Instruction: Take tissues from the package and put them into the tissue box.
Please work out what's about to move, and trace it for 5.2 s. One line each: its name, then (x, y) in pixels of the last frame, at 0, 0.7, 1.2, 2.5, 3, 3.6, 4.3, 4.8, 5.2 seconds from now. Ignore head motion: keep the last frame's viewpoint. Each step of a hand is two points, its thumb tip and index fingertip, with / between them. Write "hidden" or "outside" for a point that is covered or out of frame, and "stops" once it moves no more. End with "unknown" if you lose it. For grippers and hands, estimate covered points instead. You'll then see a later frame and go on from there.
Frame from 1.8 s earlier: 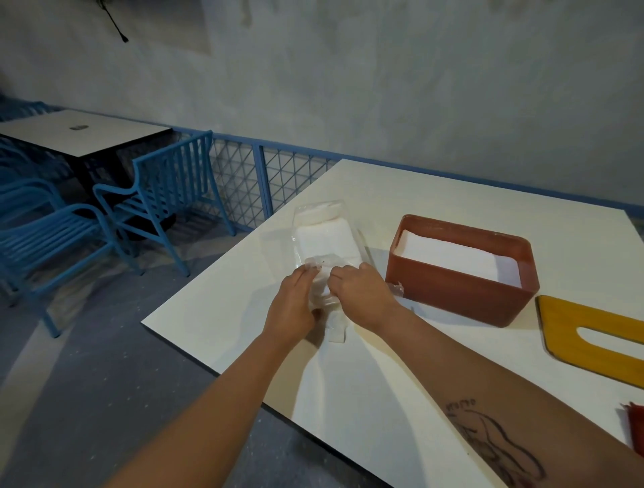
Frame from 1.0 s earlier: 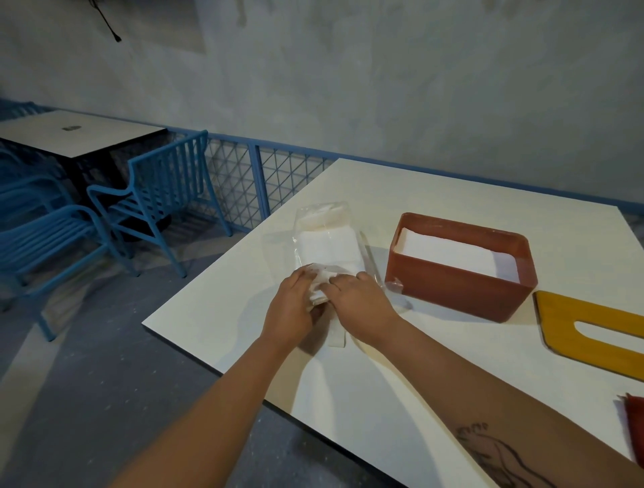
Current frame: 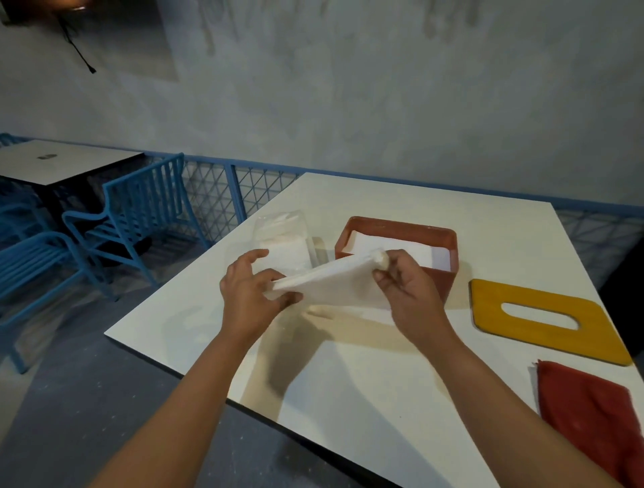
stack of white tissues: (332, 283) (396, 317) (394, 317) (389, 312) (396, 315) (403, 285) (407, 268) (404, 278) (396, 273)
left hand: (298, 293)/(284, 281) (366, 308)/(349, 292) (367, 324)/(356, 293) (362, 313)/(352, 276) (368, 321)/(358, 286) (392, 272)/(393, 248) (407, 273)/(394, 247) (405, 288)/(390, 259) (398, 227)/(386, 208)
right hand: (373, 268)/(366, 264) (454, 323)/(449, 305) (429, 333)/(447, 307) (437, 341)/(449, 307) (434, 335)/(447, 304) (406, 275)/(409, 264) (415, 303)/(429, 256) (401, 322)/(405, 288) (400, 318)/(400, 283)

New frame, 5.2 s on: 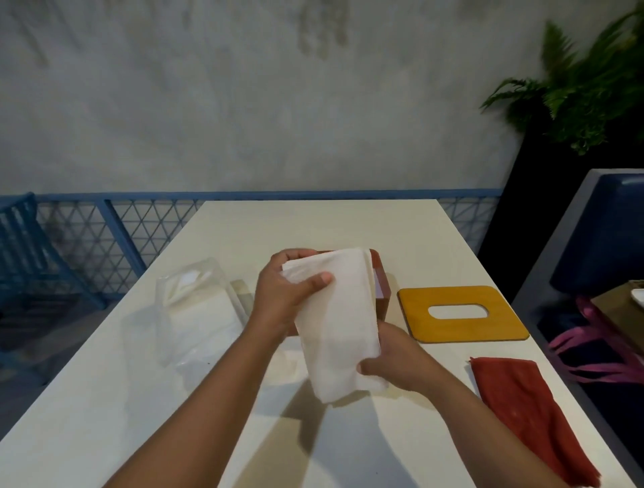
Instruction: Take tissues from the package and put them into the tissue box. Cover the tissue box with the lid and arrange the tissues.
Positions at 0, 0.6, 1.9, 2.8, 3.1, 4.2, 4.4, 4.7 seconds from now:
stack of white tissues: (339, 322) (345, 248) (328, 280) stops
left hand: (330, 273)/(313, 253) (291, 232)/(288, 230) (286, 272)/(291, 253) (298, 290)/(298, 279) (347, 257)/(342, 247) (441, 308)/(413, 292) (442, 306)/(411, 292) (451, 299)/(415, 283)
right hand: (351, 364)/(343, 327) (390, 236)/(396, 231) (364, 260)/(351, 244) (355, 289)/(352, 286) (385, 256)/(380, 253) (492, 306)/(508, 305) (485, 306)/(508, 304) (495, 305)/(516, 312)

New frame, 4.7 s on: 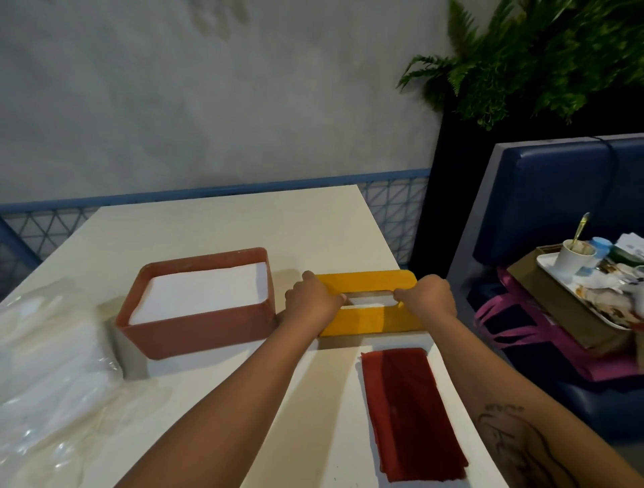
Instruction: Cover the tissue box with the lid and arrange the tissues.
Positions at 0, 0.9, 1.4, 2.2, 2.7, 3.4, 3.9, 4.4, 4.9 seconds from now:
yellow slotted tissue box lid: (367, 300) (225, 261) (206, 273) (207, 278) stops
left hand: (345, 293)/(312, 279) (160, 249)/(151, 243) (131, 277)/(128, 268) (148, 282)/(143, 286) (148, 283)/(143, 277) (146, 282)/(140, 276) (139, 287)/(138, 273) (141, 289)/(139, 274) (140, 294)/(139, 274)
right hand: (394, 292)/(415, 297) (258, 245)/(290, 237) (231, 254)/(263, 243) (234, 265)/(264, 263) (235, 264)/(264, 259) (235, 262)/(259, 260) (237, 261)/(259, 259) (239, 256)/(265, 251) (235, 262)/(261, 257)

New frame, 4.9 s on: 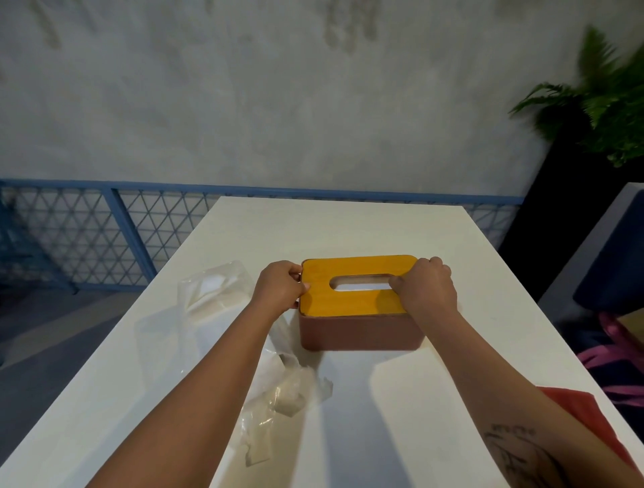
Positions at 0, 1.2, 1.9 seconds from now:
left hand: (307, 287)/(299, 268) (334, 278)/(298, 266) (333, 277)/(297, 267)
right hand: (395, 271)/(416, 269) (342, 286)/(335, 283) (353, 279)/(354, 282)

